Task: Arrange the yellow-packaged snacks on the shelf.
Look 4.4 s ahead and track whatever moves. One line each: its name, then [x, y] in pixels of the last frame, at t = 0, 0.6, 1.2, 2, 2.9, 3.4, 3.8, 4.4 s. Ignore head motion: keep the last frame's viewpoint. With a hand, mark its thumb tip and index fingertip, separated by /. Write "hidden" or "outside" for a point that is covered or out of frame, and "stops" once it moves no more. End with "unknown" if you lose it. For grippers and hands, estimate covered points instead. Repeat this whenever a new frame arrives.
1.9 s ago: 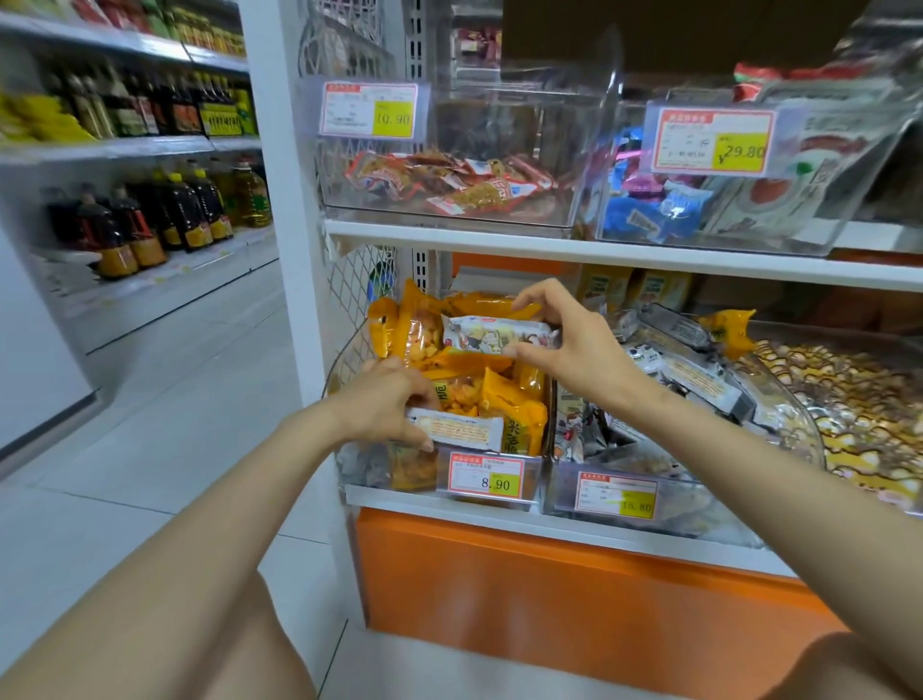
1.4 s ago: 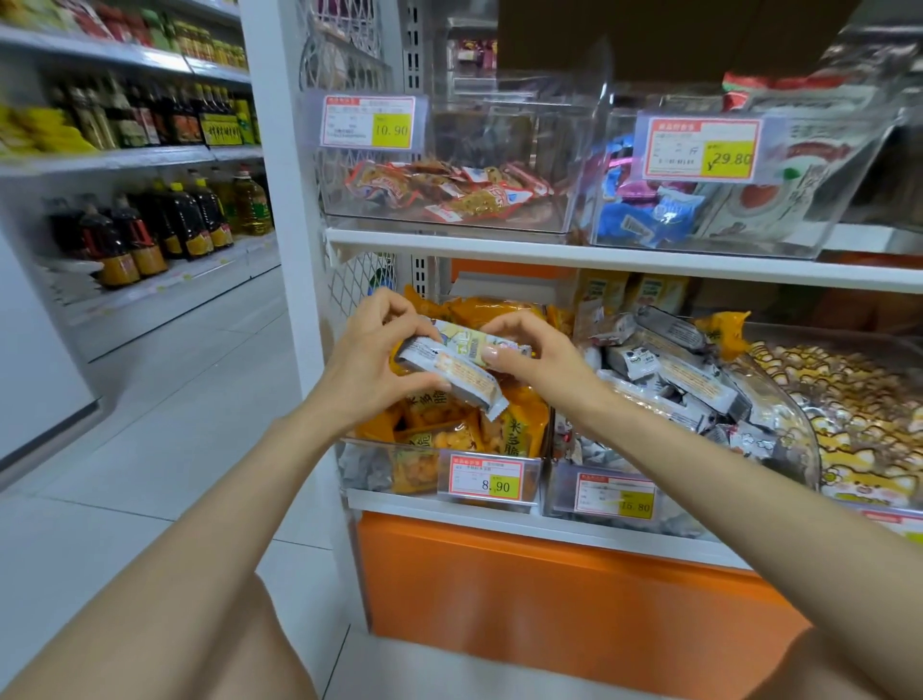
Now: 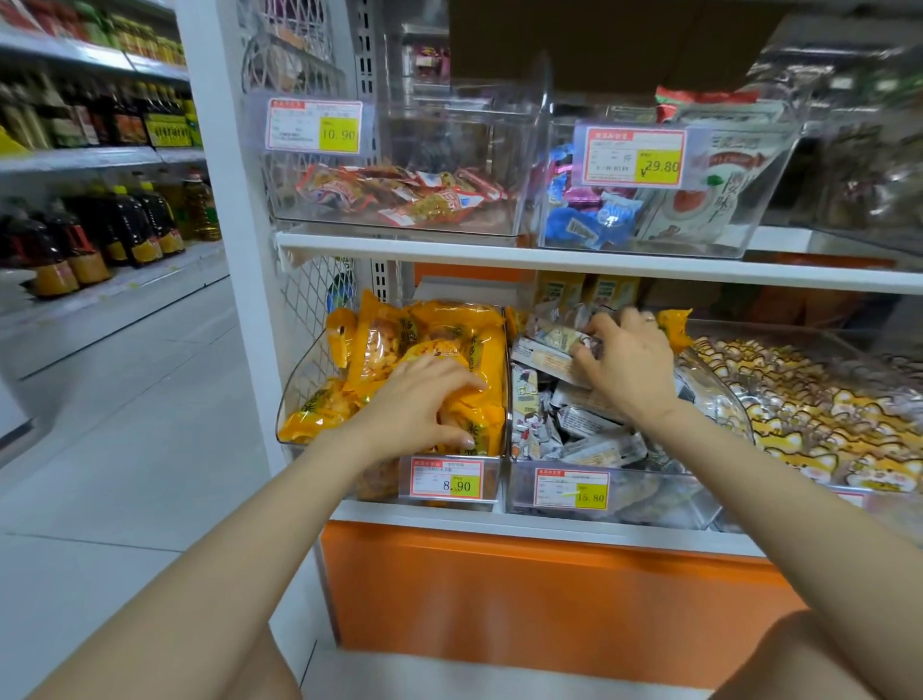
yellow snack bag: [469, 408] [439, 359] [398, 338] [427, 315] [417, 294] stops
yellow snack bag: [408, 399] [408, 399] [408, 399] [408, 399] [422, 391] [409, 365] [405, 360] [401, 359]
left hand: [481, 436]/[491, 376] [436, 366]/[426, 323] [373, 363]/[383, 326] [448, 338]/[429, 293] [426, 411]/[414, 361] [409, 371]/[383, 335] [407, 364]/[381, 327] [401, 360]/[375, 324]
right hand: [584, 343]/[601, 326] [556, 364]/[560, 325] [485, 385]/[474, 363] [462, 379]/[461, 370] [448, 384]/[432, 369] [456, 381]/[449, 371] [435, 420]/[436, 402] [437, 405]/[449, 391]

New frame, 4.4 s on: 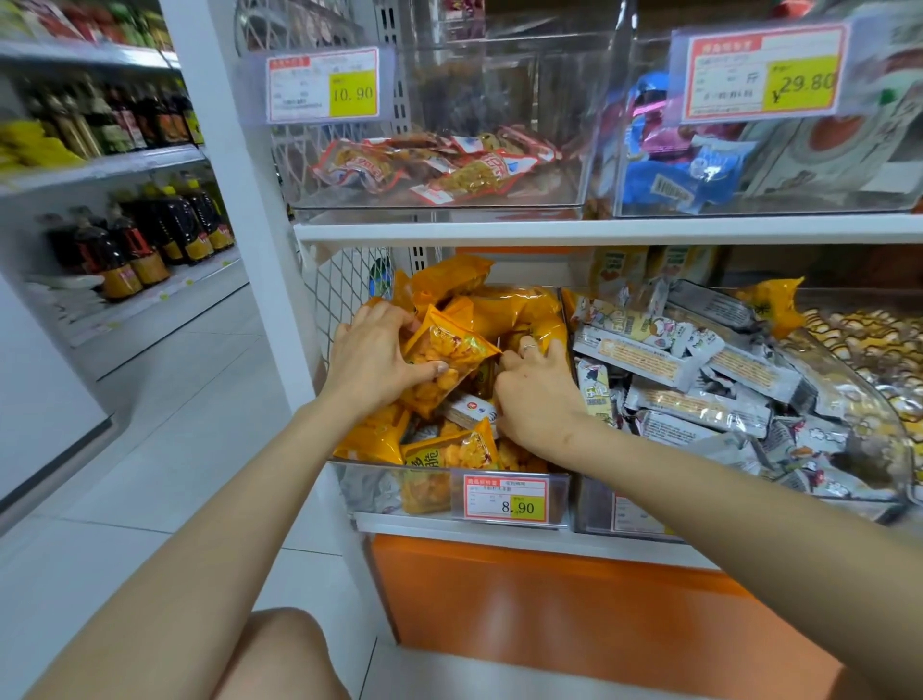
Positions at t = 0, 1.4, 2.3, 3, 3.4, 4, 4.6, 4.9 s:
silver wrapped snack bar: [472, 411] [609, 320] [636, 357] stops
yellow snack bag: [446, 358] [480, 385] stops
yellow snack bag with green lettering: [450, 452] [450, 452] [450, 452] [450, 452] [436, 453] [489, 424] [472, 449] [472, 449]
yellow snack bag: [375, 436] [375, 436] [375, 436] [375, 436] [375, 436] [376, 436] [387, 424] [401, 411]
left hand: [446, 360]/[415, 319] [472, 418]/[451, 339] [494, 394]/[484, 307] [458, 374]/[443, 308] [415, 431]/[381, 371] [384, 438]/[398, 393] [388, 414]/[391, 374] [400, 379]/[392, 357]
right hand: [489, 409]/[501, 390] [662, 279]/[668, 297] [731, 337]/[737, 308] [582, 351]/[564, 342] [452, 442]/[454, 409] [486, 400]/[496, 384] [481, 453]/[482, 404] [479, 448]/[480, 403]

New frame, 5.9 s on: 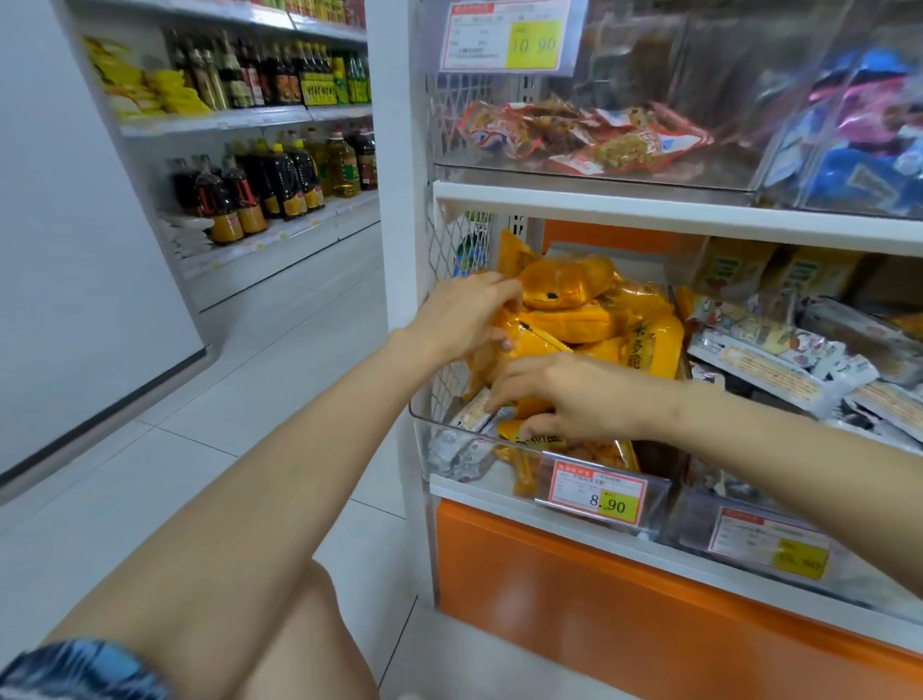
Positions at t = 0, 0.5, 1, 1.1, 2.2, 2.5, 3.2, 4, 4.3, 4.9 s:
bunch of silver snack packets: [467, 437] [462, 448] [470, 433] [473, 425] [613, 373] [627, 369] [677, 352] [856, 399] [833, 395] [791, 416]
yellow snack bag: [567, 281] [567, 281] [567, 281] [567, 281] [567, 281] [567, 281] [549, 324] [548, 338] stops
yellow snack bag: [526, 346] [529, 338] [533, 334] [532, 334] [488, 414] stops
left hand: [518, 342]/[516, 301] [521, 340]/[516, 299] [521, 337]/[517, 293] [521, 336]/[516, 292] [498, 347]/[493, 331] [484, 360]/[477, 352] [543, 336]/[539, 291] [740, 380]/[767, 353] [829, 453]/[805, 382] [840, 461]/[867, 378]
right hand: [509, 432]/[476, 401] [464, 432]/[436, 425] [469, 446]/[446, 410] [469, 445]/[458, 408] [590, 412]/[600, 329] [603, 392]/[630, 318] [662, 376]/[683, 311] [870, 465]/[880, 364] [850, 430]/[836, 364] outside

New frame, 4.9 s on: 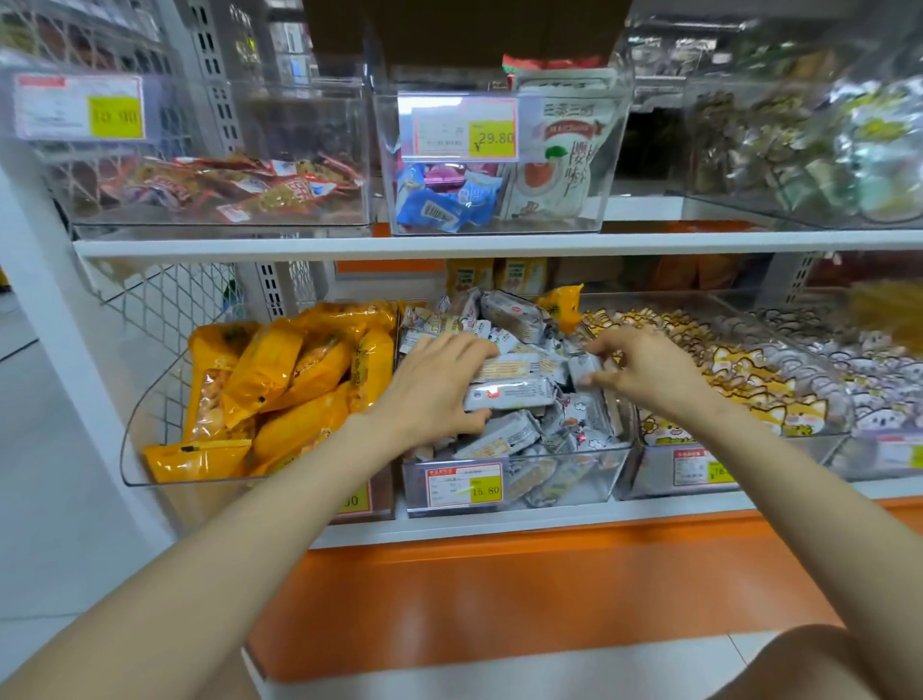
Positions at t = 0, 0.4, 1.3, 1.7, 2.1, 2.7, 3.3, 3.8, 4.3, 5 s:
yellow snack bag: [561, 306] [561, 306] [574, 297] [623, 293] [505, 330] [308, 303] [225, 316] [235, 313] [310, 316] [308, 335]
left hand: [494, 408]/[499, 345] [461, 431]/[451, 375] [474, 435]/[461, 368] [493, 414]/[479, 357] [476, 367]/[491, 298] [295, 355]/[290, 289] [228, 342]/[201, 298] [246, 342]/[221, 298] [332, 341]/[315, 292] [339, 359]/[330, 306]
right hand: [575, 380]/[584, 348] [562, 379]/[572, 361] [588, 311]/[598, 309] [672, 292]/[679, 307] [550, 318]/[567, 322] [442, 316]/[441, 273] [438, 348]/[434, 304] [408, 323]/[414, 305] [421, 319]/[414, 311] [421, 326]/[404, 289]

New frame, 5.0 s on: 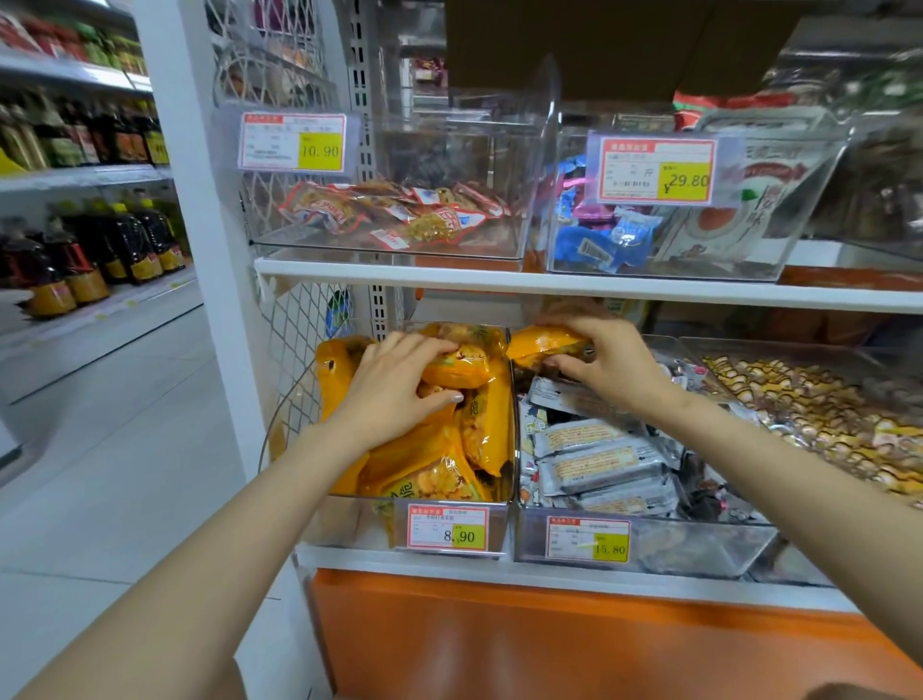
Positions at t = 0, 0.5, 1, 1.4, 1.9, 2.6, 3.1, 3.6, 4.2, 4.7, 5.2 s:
yellow snack bag: [460, 367] [431, 364] stops
yellow snack bag: [547, 345] [475, 356] [490, 369] [507, 378] [518, 378] [522, 377] [528, 373] stops
yellow snack bag: [337, 372] [341, 376] [345, 379] [344, 364] [348, 328] [355, 326] [340, 377] [383, 347] [389, 357] [382, 331] [366, 333]
left hand: [464, 388]/[458, 333] [370, 400]/[352, 350] [360, 398]/[367, 352] [346, 369]/[351, 334] [345, 330]/[336, 301] [355, 324]/[355, 291] [339, 344]/[333, 333] [379, 366]/[400, 337] [380, 388]/[377, 374] [386, 338]/[359, 298] [391, 437]/[374, 361]
right hand: [547, 362]/[534, 322] [497, 367]/[482, 342] [516, 396]/[499, 355] [531, 406]/[518, 363] [540, 408]/[531, 361] [545, 405]/[535, 356] [559, 400]/[547, 352] [559, 394]/[551, 355] [563, 389]/[553, 344] [567, 396]/[560, 343] [554, 391]/[546, 345]

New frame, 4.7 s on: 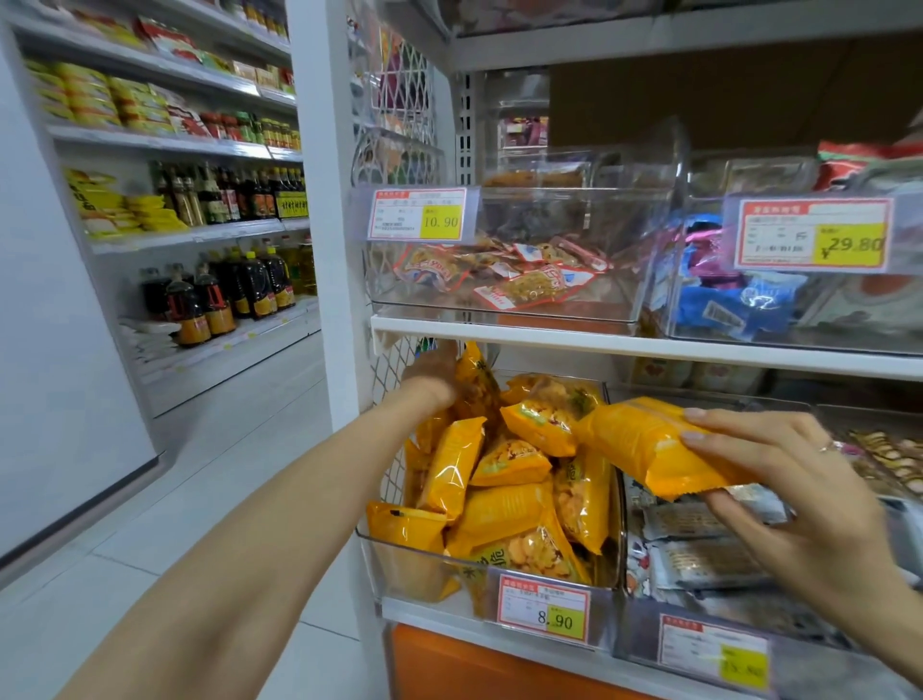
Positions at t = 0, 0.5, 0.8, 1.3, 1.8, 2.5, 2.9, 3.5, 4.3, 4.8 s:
yellow snack bag: [656, 446] [649, 444] [587, 446] [536, 440] [585, 426] [601, 419] [628, 416] [665, 425] [618, 446] [536, 495]
yellow snack bag: [451, 466] [465, 452] [437, 442] hidden hidden [433, 472] [420, 448] stops
yellow snack bag: [502, 512] [502, 512] [502, 512] [502, 512] [502, 512] [502, 512] [503, 516] [501, 498] [486, 477] [479, 471]
left hand: [479, 388]/[454, 346] [482, 494]/[468, 412] [446, 454]/[421, 391] [432, 462]/[459, 426] [505, 476]/[479, 430] [436, 446]/[437, 425] [478, 514]/[562, 489] [504, 529]/[504, 490] [472, 494]/[515, 420] [466, 493]/[496, 436]
right hand: [693, 479]/[684, 419] [677, 472]/[668, 420] [622, 471]/[616, 424] [569, 457]/[560, 414] [625, 443]/[627, 396] [639, 435]/[647, 393] [659, 436]/[666, 391] [690, 441]/[695, 389] [656, 456]/[661, 408] [558, 509]/[536, 483]

